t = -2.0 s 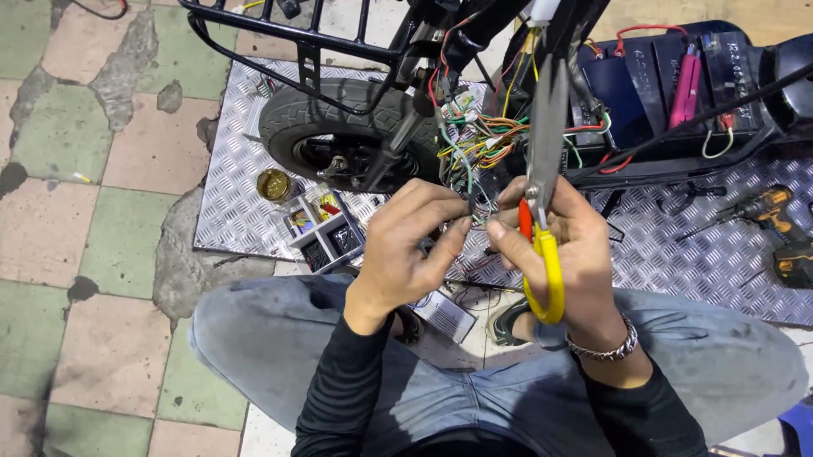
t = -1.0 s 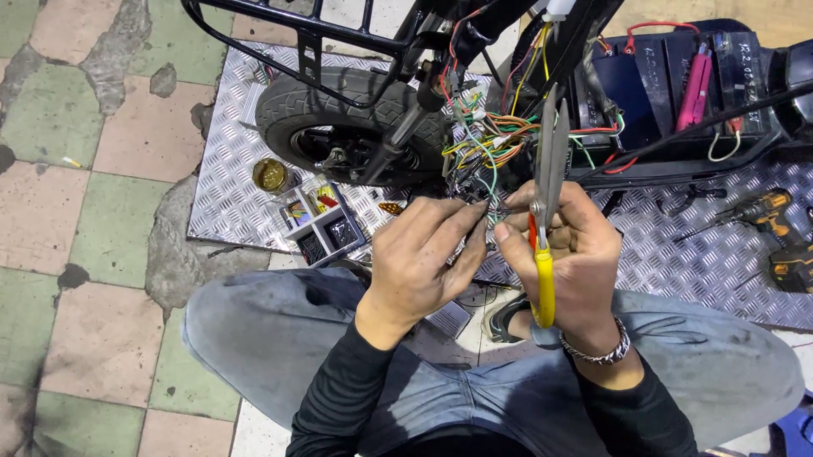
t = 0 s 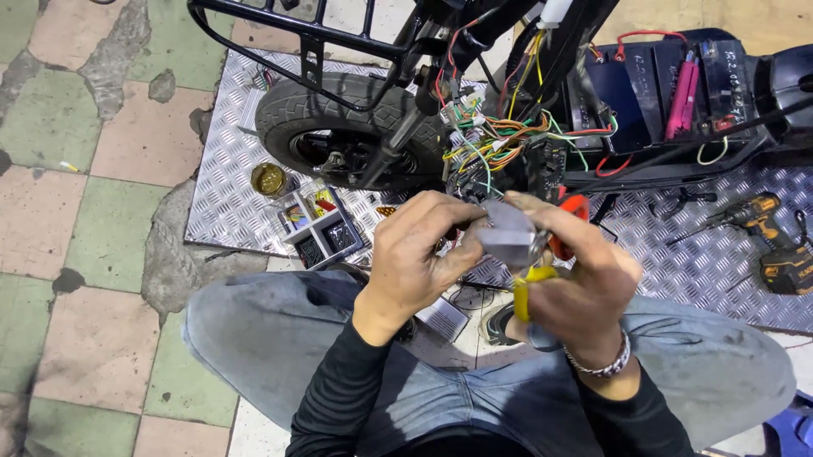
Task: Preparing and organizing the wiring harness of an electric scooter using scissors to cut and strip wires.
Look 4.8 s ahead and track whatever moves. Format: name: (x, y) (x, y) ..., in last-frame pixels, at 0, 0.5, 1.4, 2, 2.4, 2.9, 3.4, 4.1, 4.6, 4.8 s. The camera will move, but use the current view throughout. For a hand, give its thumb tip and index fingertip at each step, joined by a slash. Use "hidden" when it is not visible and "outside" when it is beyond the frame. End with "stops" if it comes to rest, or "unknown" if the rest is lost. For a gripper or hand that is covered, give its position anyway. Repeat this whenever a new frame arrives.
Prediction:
scissors with red and yellow handles: (533, 244) (517, 253) (529, 218) (578, 220) (597, 224) (589, 262) (580, 262) (567, 260) (616, 235) (588, 211)
green and light blue wire pair: (488, 184) (499, 197) (496, 192) (522, 200) (529, 203) (530, 193) (531, 192) (526, 186) (510, 192) (508, 194)
left hand: (489, 239)/(479, 214) (490, 248)/(484, 230) (511, 229)/(499, 224) (410, 153)/(413, 154) (507, 240)/(506, 221) (550, 240)/(548, 223) (545, 242)/(550, 228) (539, 241)/(543, 227) (527, 240)/(522, 221) (517, 236)/(516, 223)
right hand: (507, 250)/(537, 214) (528, 252)/(511, 221) (517, 237)/(524, 207) (542, 232)/(558, 209) (544, 235)/(564, 213) (548, 276)/(602, 242) (584, 274)/(600, 238) (580, 275)/(581, 238) (552, 260)/(599, 211) (534, 247)/(571, 204)

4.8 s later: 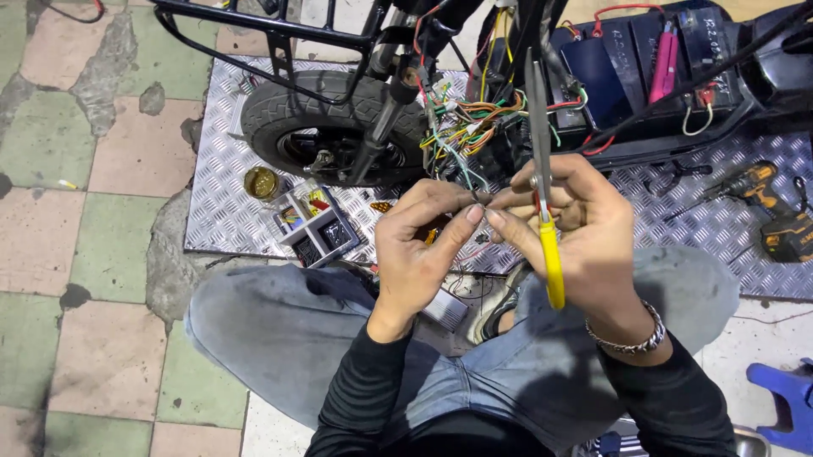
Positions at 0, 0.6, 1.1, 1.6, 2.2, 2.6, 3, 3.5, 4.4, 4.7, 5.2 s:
scissors with red and yellow handles: (541, 188) (521, 180) (523, 171) (550, 177) (532, 171) (533, 178) (588, 172) (565, 230) (546, 250) (542, 252) (535, 254)
green and light blue wire pair: (467, 178) (470, 179) (468, 183) (477, 181) (471, 185) (439, 193) (488, 186) (464, 190) (463, 180) (458, 180) (452, 183)
left hand: (479, 217)/(478, 205) (466, 222)/(466, 206) (466, 220)/(462, 210) (458, 221)/(457, 212) (469, 223)/(472, 218) (451, 214)/(466, 214) (333, 185)/(341, 202) (486, 238)/(487, 218) (483, 239)/(478, 217) (481, 239)/(474, 218) (475, 240)/(469, 220)
right hand: (496, 226)/(525, 182) (484, 231)/(498, 182) (491, 226)/(493, 183) (503, 235)/(509, 193) (500, 234)/(495, 196) (495, 239)/(495, 199) (534, 229)/(540, 189) (525, 248)/(556, 209) (556, 263)/(560, 214) (553, 262)/(557, 216) (552, 263)/(546, 227)

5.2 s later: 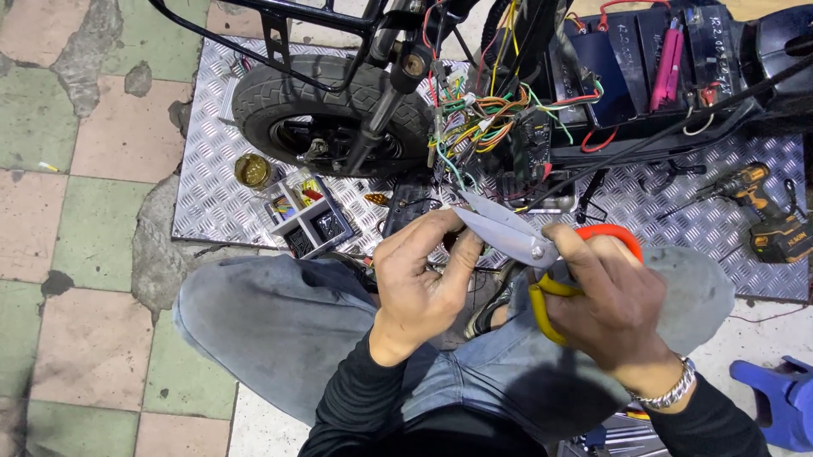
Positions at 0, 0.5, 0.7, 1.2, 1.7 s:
scissors with red and yellow handles: (537, 251) (546, 200) (540, 198) (529, 191) (530, 192)
green and light blue wire pair: (457, 176) (455, 184) (458, 184) (458, 186) (444, 199)
left hand: (480, 236)/(474, 215) (476, 231)/(475, 219) (470, 233)/(469, 218) (461, 232)/(459, 218) (435, 212)/(428, 203)
right hand: (554, 261)/(550, 224) (497, 241)/(519, 194) (490, 240)/(512, 196) (479, 235)/(502, 192) (477, 239)/(497, 192)

